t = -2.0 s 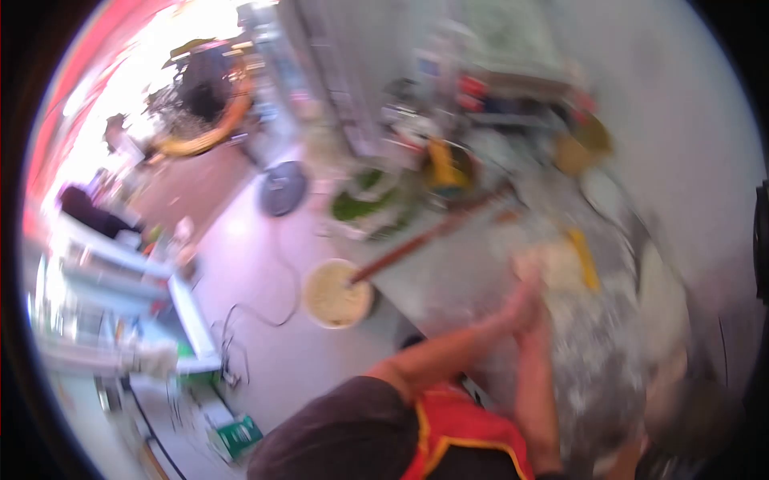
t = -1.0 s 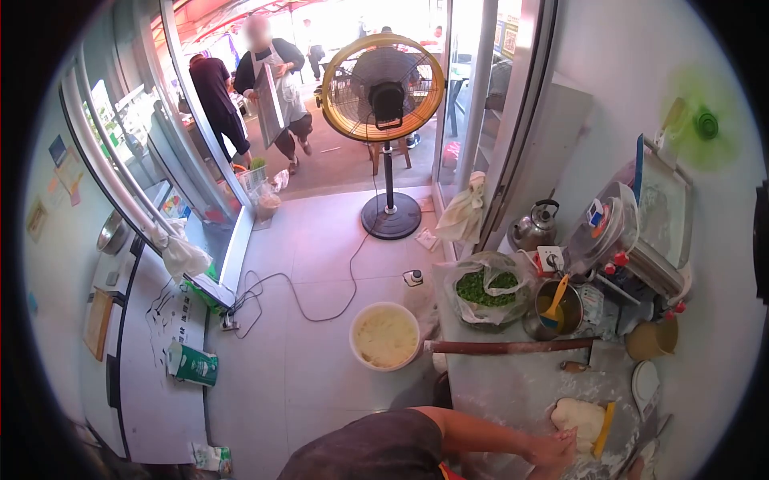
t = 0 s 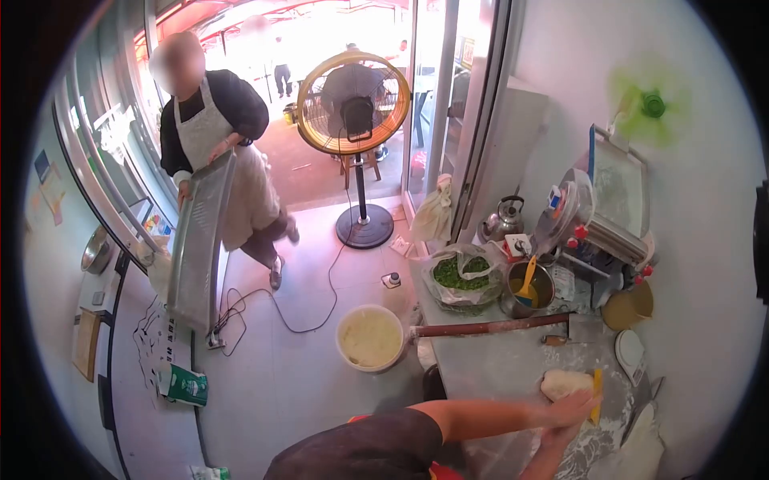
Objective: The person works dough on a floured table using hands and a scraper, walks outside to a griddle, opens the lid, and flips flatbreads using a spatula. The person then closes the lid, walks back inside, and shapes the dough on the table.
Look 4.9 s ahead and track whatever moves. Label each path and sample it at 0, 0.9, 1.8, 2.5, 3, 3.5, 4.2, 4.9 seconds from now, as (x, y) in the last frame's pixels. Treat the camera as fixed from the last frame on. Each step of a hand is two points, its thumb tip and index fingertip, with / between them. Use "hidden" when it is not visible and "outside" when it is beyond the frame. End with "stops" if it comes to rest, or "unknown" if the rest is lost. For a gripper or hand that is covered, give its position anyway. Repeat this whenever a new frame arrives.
left hand: (590, 397)/(590, 385) (571, 421)/(575, 414) (554, 454)/(567, 442) (577, 399)/(573, 397) unknown
right hand: (582, 407)/(573, 396) (578, 415)/(567, 409) (586, 416)/(573, 399) (570, 418)/(569, 407) unknown

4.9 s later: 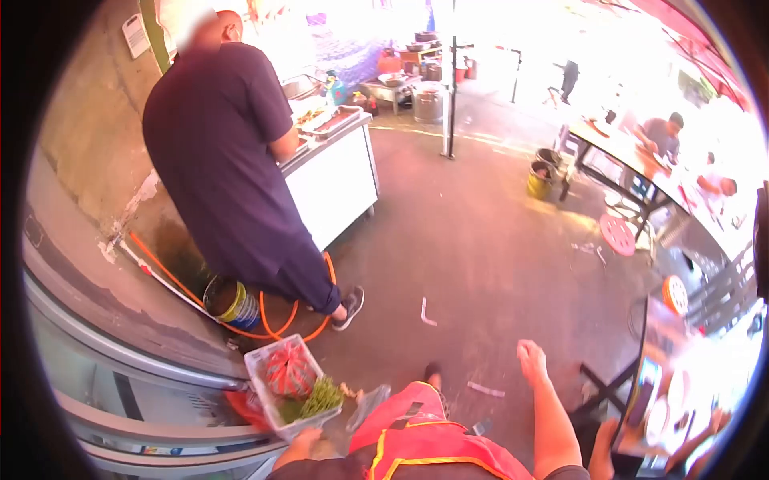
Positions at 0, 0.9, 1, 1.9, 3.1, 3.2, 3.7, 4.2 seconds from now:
metal spatula tongs: hidden hidden hidden (284, 86) (314, 65) (318, 63) (332, 59) (345, 58)
left hand: (327, 430)/(320, 434) (413, 106)/(412, 109) (406, 101)/(406, 104) (326, 91)/(330, 94) (342, 90)/(344, 93) (345, 90)/(346, 94) (348, 90)/(350, 93) (338, 81)/(339, 84)
right hand: (522, 352)/(521, 350) (466, 114)/(466, 116) (440, 96)/(439, 97) (313, 81)/(310, 81) (325, 72)/(322, 72) (330, 71)/(328, 71) (346, 66)/(345, 67) (358, 67)/(360, 67)

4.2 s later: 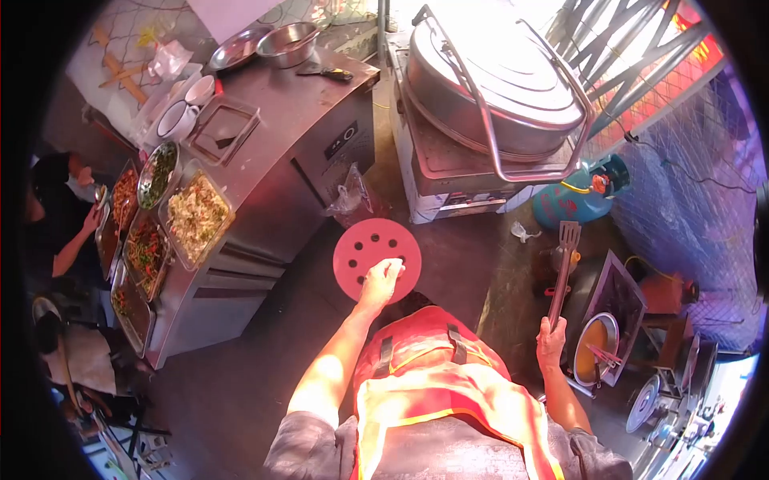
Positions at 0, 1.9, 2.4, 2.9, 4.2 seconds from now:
metal spatula tongs: (562, 274) hidden hidden hidden (506, 62)
round metal griddle lid: (495, 78) hidden hidden hidden outside

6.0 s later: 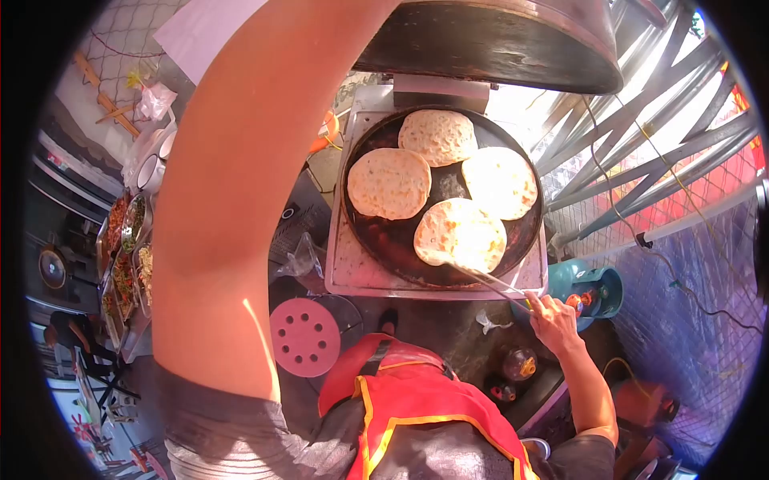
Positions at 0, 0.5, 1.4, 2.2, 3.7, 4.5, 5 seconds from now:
metal spatula tongs: hidden (473, 296) (587, 326) (240, 312) hidden hidden hidden
round metal griddle lid: hidden (499, 50) (442, 217) (266, 279) hidden hidden hidden

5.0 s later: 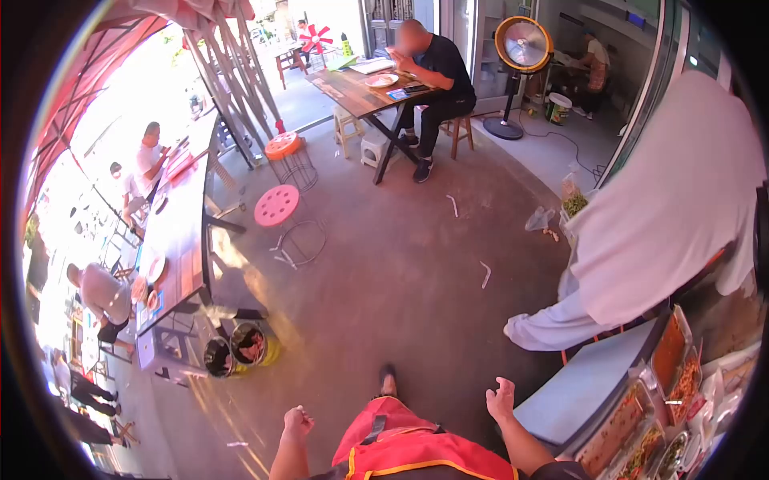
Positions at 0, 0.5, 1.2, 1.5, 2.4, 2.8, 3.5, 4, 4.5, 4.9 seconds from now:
left hand: (301, 405)/(300, 408) (406, 173)/(404, 177) (474, 113)/(472, 111) (527, 90)/(526, 90) (565, 75)/(566, 75) (566, 81)/(564, 82) (563, 80)/(561, 80) (569, 80)/(568, 82) (570, 65)/(570, 66) (567, 51)/(565, 52)
right hand: (490, 392)/(499, 380) (527, 309)/(535, 310) (556, 165)/(559, 164) (575, 173)/(575, 174) (609, 125)/(610, 127) (616, 126)/(617, 127) (591, 75)/(590, 73) (562, 53)/(560, 50) (556, 45)/(555, 44) (565, 49)/(564, 49)

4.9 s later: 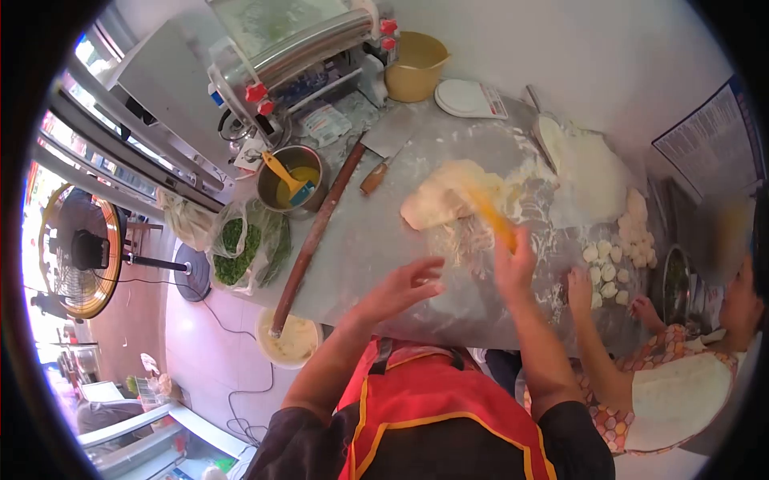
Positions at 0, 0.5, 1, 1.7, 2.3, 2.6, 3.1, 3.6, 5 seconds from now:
yellow dough scraper: (487, 214) (368, 243) (329, 275) (406, 249) (385, 250) (391, 234) (409, 251) (409, 247) (331, 299)
cleaver with wooden handle: (386, 146) (386, 146) (391, 141) (426, 244) (460, 229) (494, 248) (478, 237) (477, 283) (358, 154)
left hand: (442, 281)/(443, 268) (349, 264)/(358, 256) (308, 291)/(315, 282) (397, 262)/(402, 255) (368, 266)/(370, 251) (378, 269)/(400, 245) (385, 290)/(418, 275) (386, 283)/(417, 274) (333, 310)/(326, 291)
right hand: (503, 236)/(505, 225) (440, 217)/(439, 198) (395, 150)/(397, 153) (465, 280)/(461, 255) (484, 263)/(483, 246) (523, 274)/(519, 255) (516, 267)/(512, 252) (517, 301)/(512, 283) (369, 156)/(376, 164)

